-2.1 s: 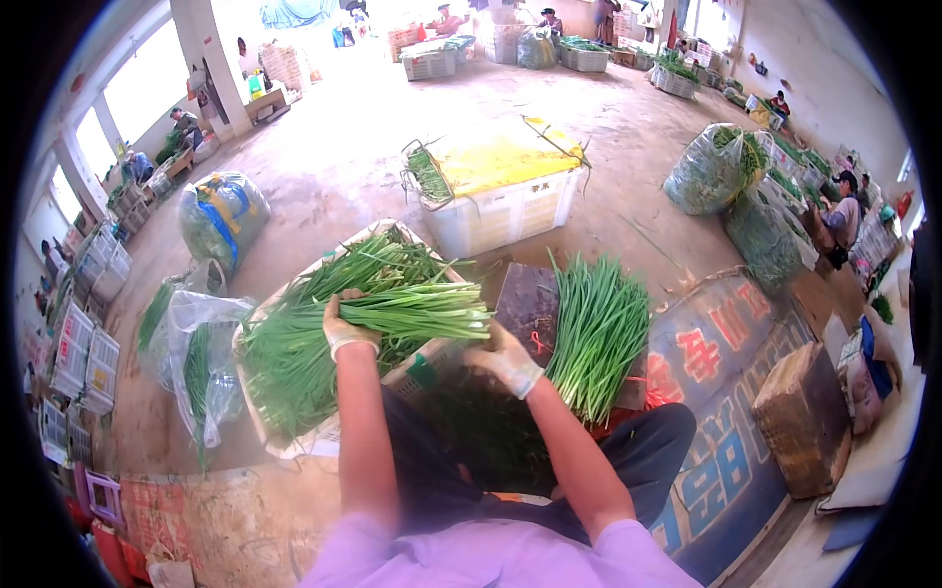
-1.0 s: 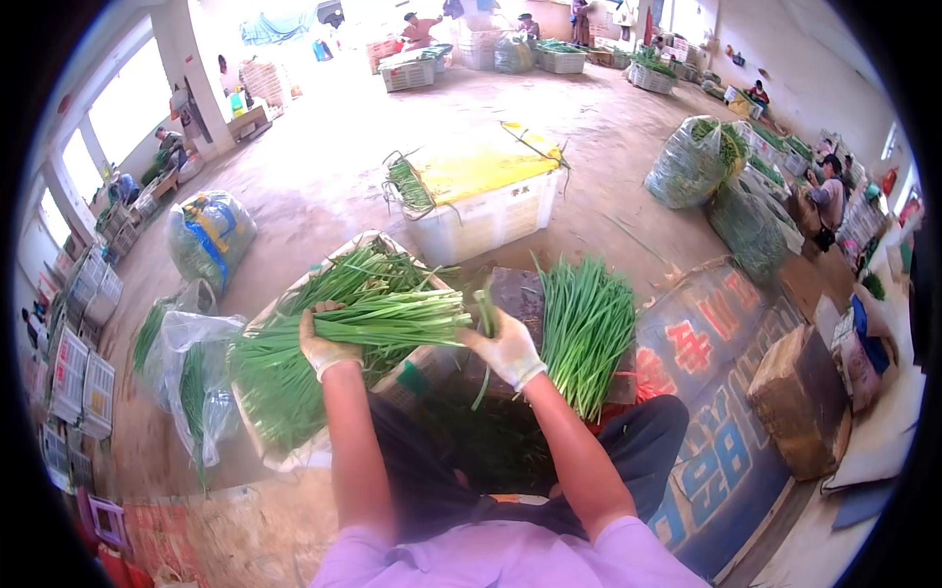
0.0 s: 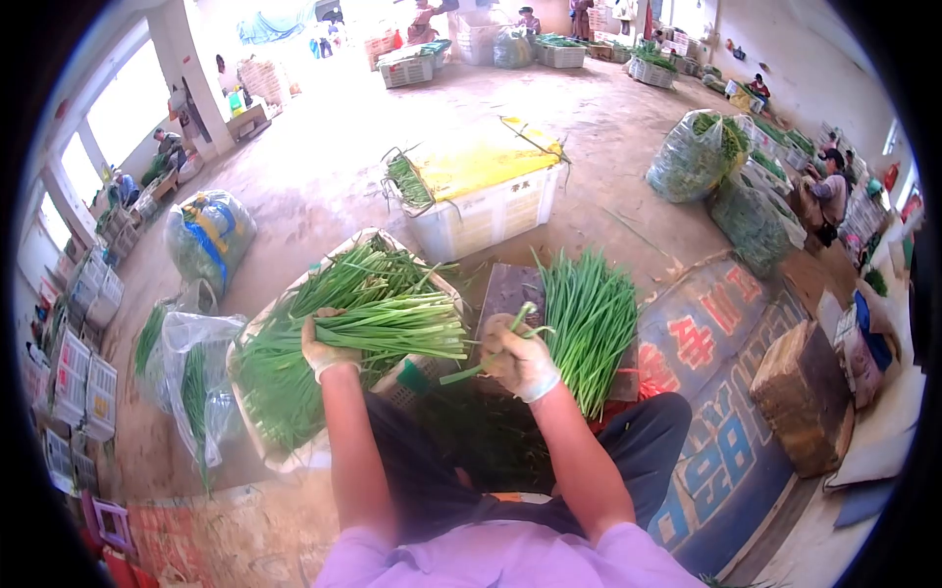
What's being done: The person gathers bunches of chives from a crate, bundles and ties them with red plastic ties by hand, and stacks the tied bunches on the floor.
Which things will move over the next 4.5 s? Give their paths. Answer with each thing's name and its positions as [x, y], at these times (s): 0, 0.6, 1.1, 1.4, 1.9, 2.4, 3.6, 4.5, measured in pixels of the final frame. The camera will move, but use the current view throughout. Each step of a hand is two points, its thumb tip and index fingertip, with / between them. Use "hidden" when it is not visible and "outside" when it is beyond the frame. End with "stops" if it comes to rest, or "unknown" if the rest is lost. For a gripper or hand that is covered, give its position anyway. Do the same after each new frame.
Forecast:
bunch of green chives: [361, 329] [356, 330] [356, 328] [348, 330] [338, 330] [353, 332] stops
left hand: [308, 317]/[321, 313] [312, 312]/[322, 312] [312, 307]/[322, 309] [302, 308]/[313, 311] [289, 310]/[299, 314] [302, 312]/[311, 315] [306, 312]/[313, 315] [301, 321]/[310, 320]
right hand: [496, 329]/[484, 327] [492, 318]/[491, 311] [466, 337]/[476, 328] [493, 316]/[494, 314] [474, 386]/[470, 376] [457, 357]/[445, 346] [462, 367]/[466, 362] [481, 400]/[475, 400]

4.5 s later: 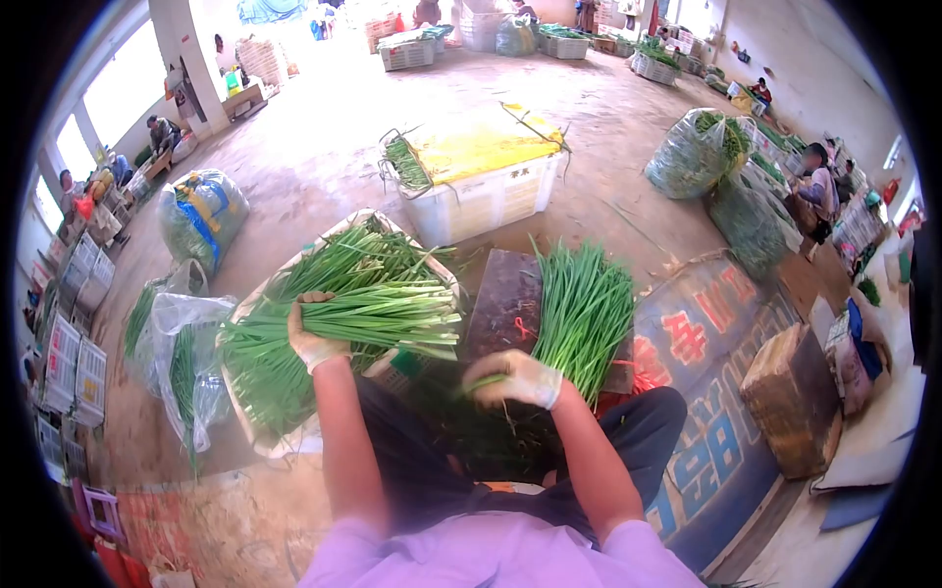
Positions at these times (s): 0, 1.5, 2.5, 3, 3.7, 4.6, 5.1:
bunch of green chives: [346, 319] [289, 328] [325, 333] [322, 331] [320, 348] [331, 332] [332, 332]
left hand: [294, 303]/[304, 302] [272, 308]/[277, 294] [301, 319]/[306, 296] [313, 319]/[317, 297] [307, 327]/[320, 314] [323, 320]/[319, 305] [325, 320]/[325, 303]
right hand: [481, 388]/[474, 387] [494, 420]/[499, 417] [427, 357]/[425, 340] [430, 337]/[431, 332] [477, 345]/[478, 340] [402, 333]/[398, 340] [418, 318]/[415, 323]

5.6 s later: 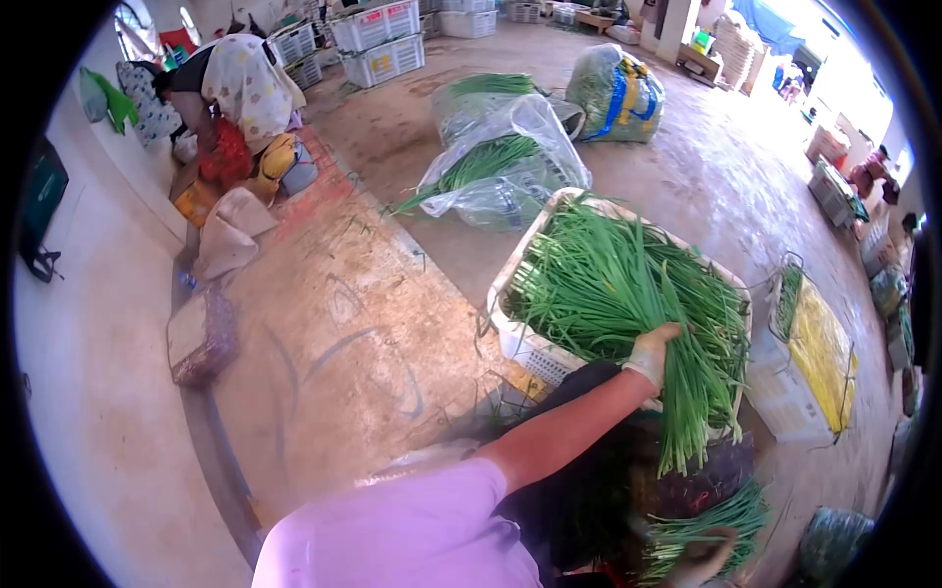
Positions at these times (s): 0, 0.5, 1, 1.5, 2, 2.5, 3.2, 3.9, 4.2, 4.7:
bunch of green chives: [670, 335] [702, 361] [702, 402] [688, 439] [761, 469] [769, 441] [687, 446] [724, 483] [715, 479] [709, 481]
left hand: [674, 325]/[688, 323] [719, 382]/[725, 371] [700, 429]/[680, 425] [649, 461]/[651, 456] [616, 512]/[633, 462] [585, 557]/[609, 543] [674, 487]/[688, 466] [650, 537]/[662, 533] [645, 535]/[656, 529] [645, 530]/[656, 526]
right hand: [715, 540]/[720, 528] [655, 473]/[721, 441] [653, 471]/[656, 455] [659, 475]/[659, 463] [732, 482]/[732, 474] [731, 470]/[734, 463] [638, 533]/[681, 520] [715, 505]/[730, 493] [713, 498]/[719, 496] [752, 520]/[760, 509]

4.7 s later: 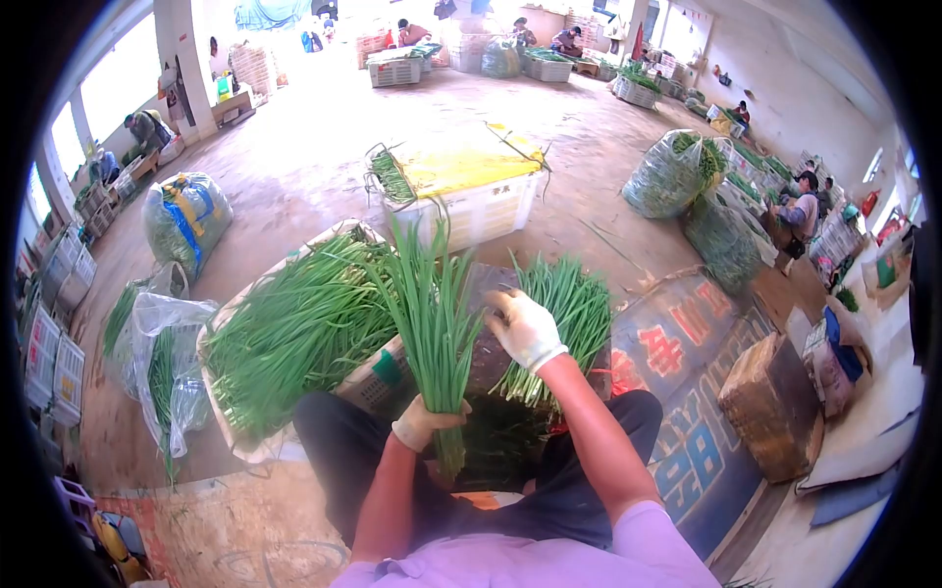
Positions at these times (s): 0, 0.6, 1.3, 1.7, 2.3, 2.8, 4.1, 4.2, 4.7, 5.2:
bunch of green chives: [439, 345] [438, 349] [423, 349] [399, 345] [416, 328] [413, 321] [421, 335] [403, 333] [404, 346] [419, 354]
left hand: [459, 421]/[464, 407] [456, 428]/[461, 416] [447, 418]/[451, 406] [437, 391]/[432, 383] [436, 385]/[427, 373] [433, 385]/[417, 368] [439, 382]/[429, 369] [439, 384]/[429, 371] [421, 375]/[420, 350] [429, 388]/[447, 384]
right hand: [491, 314]/[486, 301] [475, 337]/[471, 325] [544, 275]/[543, 275] [471, 408]/[469, 393] [368, 443]/[364, 432] [398, 336]/[409, 326] [467, 311]/[464, 315] [467, 374]/[467, 372] [433, 414]/[445, 371] [443, 393]/[443, 398]

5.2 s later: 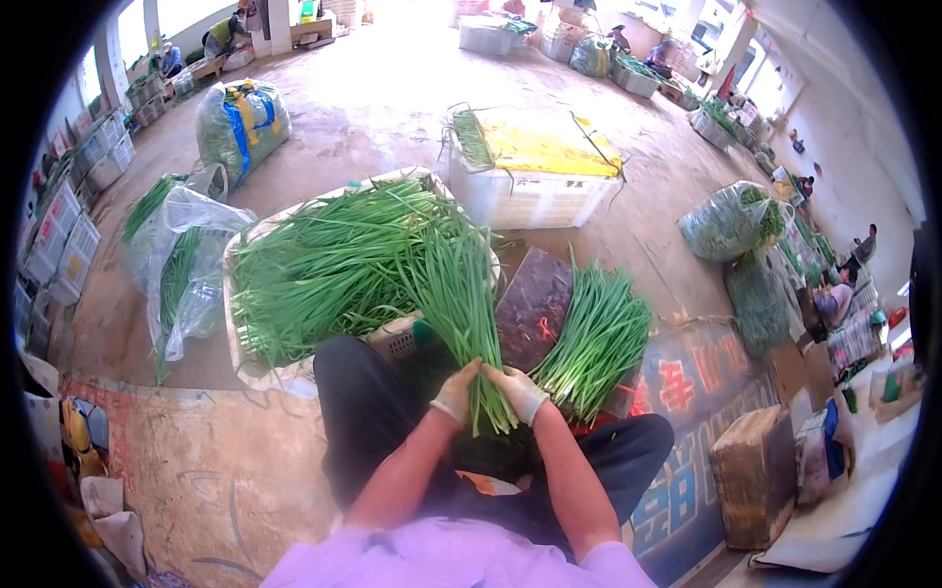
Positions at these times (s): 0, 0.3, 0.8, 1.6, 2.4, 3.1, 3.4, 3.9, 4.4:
left hand: [469, 360]/[486, 361] [459, 358]/[478, 352] [467, 370]/[483, 360] [459, 353]/[485, 345] [459, 354]/[478, 347] [480, 365]/[485, 354] [482, 365]/[485, 353] [494, 379]/[497, 357] [491, 372]/[492, 356]
right hand: [485, 370]/[479, 374] [494, 375]/[487, 369] [502, 373]/[496, 351] [496, 369]/[507, 355] [490, 373]/[495, 361] [534, 367]/[532, 364] [583, 344]/[583, 339] [496, 351]/[495, 338] [485, 344]/[490, 334]

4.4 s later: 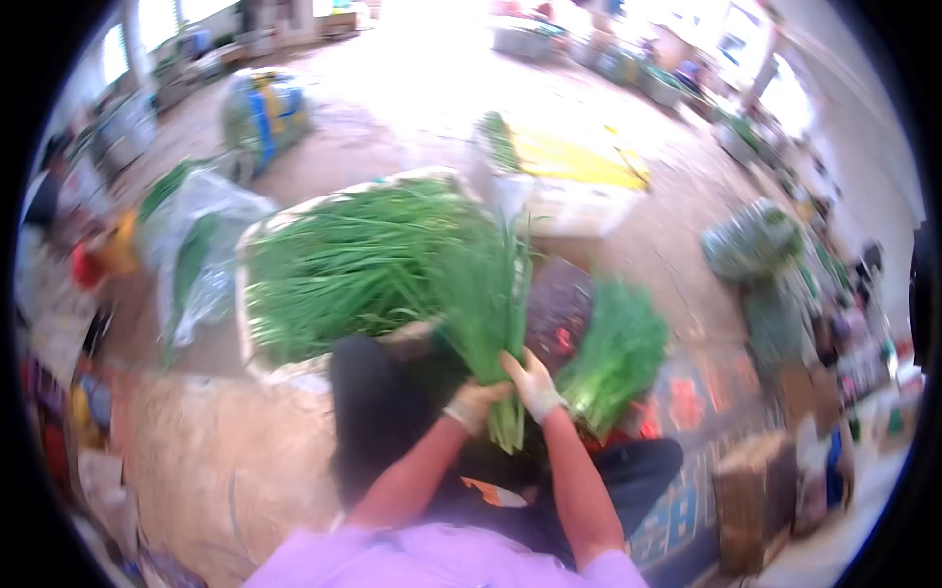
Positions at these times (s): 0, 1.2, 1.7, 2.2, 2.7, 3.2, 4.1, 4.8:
bunch of green chives: [490, 331] [658, 303] [607, 356] [617, 362] [613, 359] stops
left hand: [508, 385]/[510, 368] [552, 363]/[556, 364] [599, 356]/[593, 345] [632, 375]/[616, 328] [615, 371]/[619, 330] [615, 370]/[617, 331] [586, 362]/[570, 349] [562, 369]/[564, 367]
right hand: [504, 357]/[509, 346] [666, 305]/[660, 304] [613, 355]/[622, 365] [641, 386]/[640, 382] [614, 400]/[616, 405] [600, 420]/[604, 425] [641, 400]/[645, 402] [623, 411]/[628, 417]

